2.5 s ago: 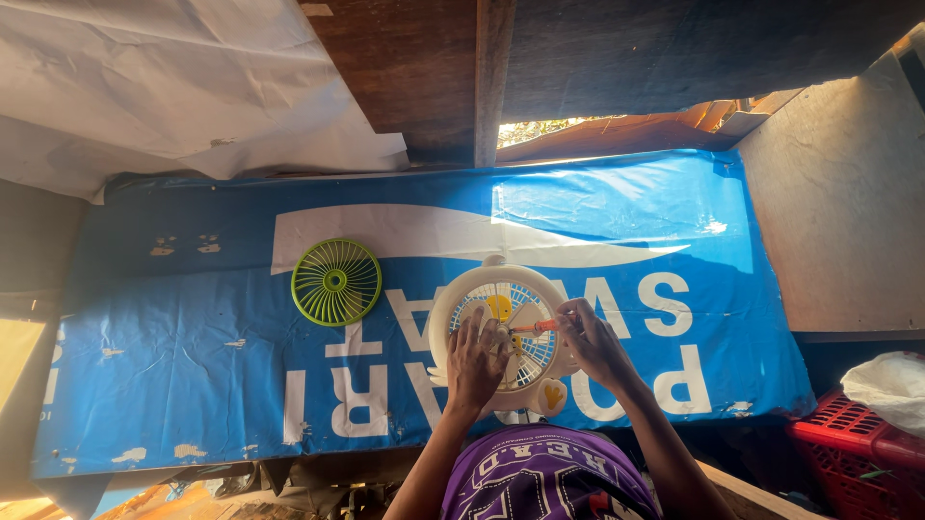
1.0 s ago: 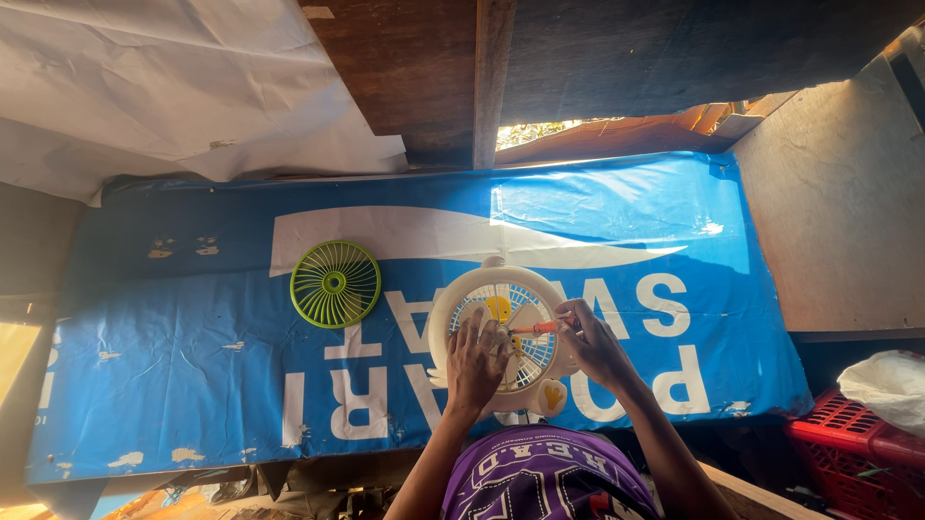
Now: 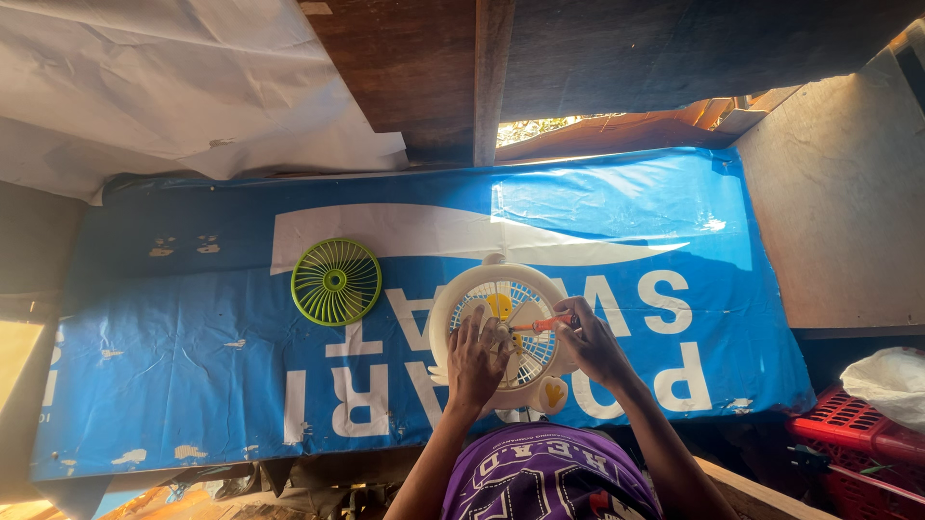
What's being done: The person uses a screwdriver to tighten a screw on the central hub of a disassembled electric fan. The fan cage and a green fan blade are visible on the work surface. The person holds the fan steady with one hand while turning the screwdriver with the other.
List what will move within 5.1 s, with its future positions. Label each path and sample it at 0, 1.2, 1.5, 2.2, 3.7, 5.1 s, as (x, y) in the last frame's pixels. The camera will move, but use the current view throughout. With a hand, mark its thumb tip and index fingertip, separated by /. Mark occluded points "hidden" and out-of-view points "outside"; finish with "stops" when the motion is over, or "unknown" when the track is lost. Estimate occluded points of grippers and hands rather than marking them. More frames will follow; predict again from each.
left hand: (503, 345)/(494, 321) (504, 344)/(495, 321) (509, 344)/(496, 317) (570, 345)/(574, 321) (505, 321)/(510, 300) (503, 319)/(509, 292)
right hand: (559, 324)/(559, 314) (558, 319)/(561, 316) (550, 325)/(556, 315) (547, 339)/(548, 325) (541, 362)/(562, 311) (544, 355)/(565, 312)

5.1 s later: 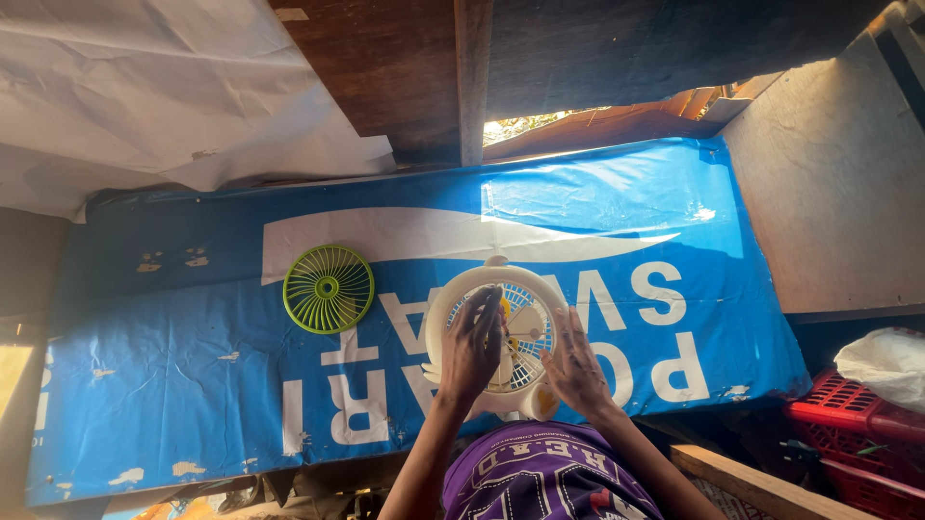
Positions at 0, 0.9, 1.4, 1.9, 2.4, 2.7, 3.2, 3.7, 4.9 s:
orange-handled screwdriver: hidden hidden hidden hidden (522, 349) (522, 356) (549, 324) (539, 330) (534, 329)
left hand: (496, 320)/(500, 293) (514, 322)/(515, 304) (512, 323)/(515, 305) (514, 327)/(513, 307) (507, 348)/(506, 335) (513, 369)/(511, 355) (493, 360)/(485, 333) (497, 360)/(489, 332) (500, 368)/(491, 325)
right hand: (540, 353)/(559, 309) (528, 363)/(535, 329) (528, 363)/(535, 333) (529, 362)/(537, 333) (531, 362)/(530, 336) (526, 365)/(526, 343) (553, 330)/(559, 311) (539, 338)/(545, 319) (542, 326)/(549, 314)

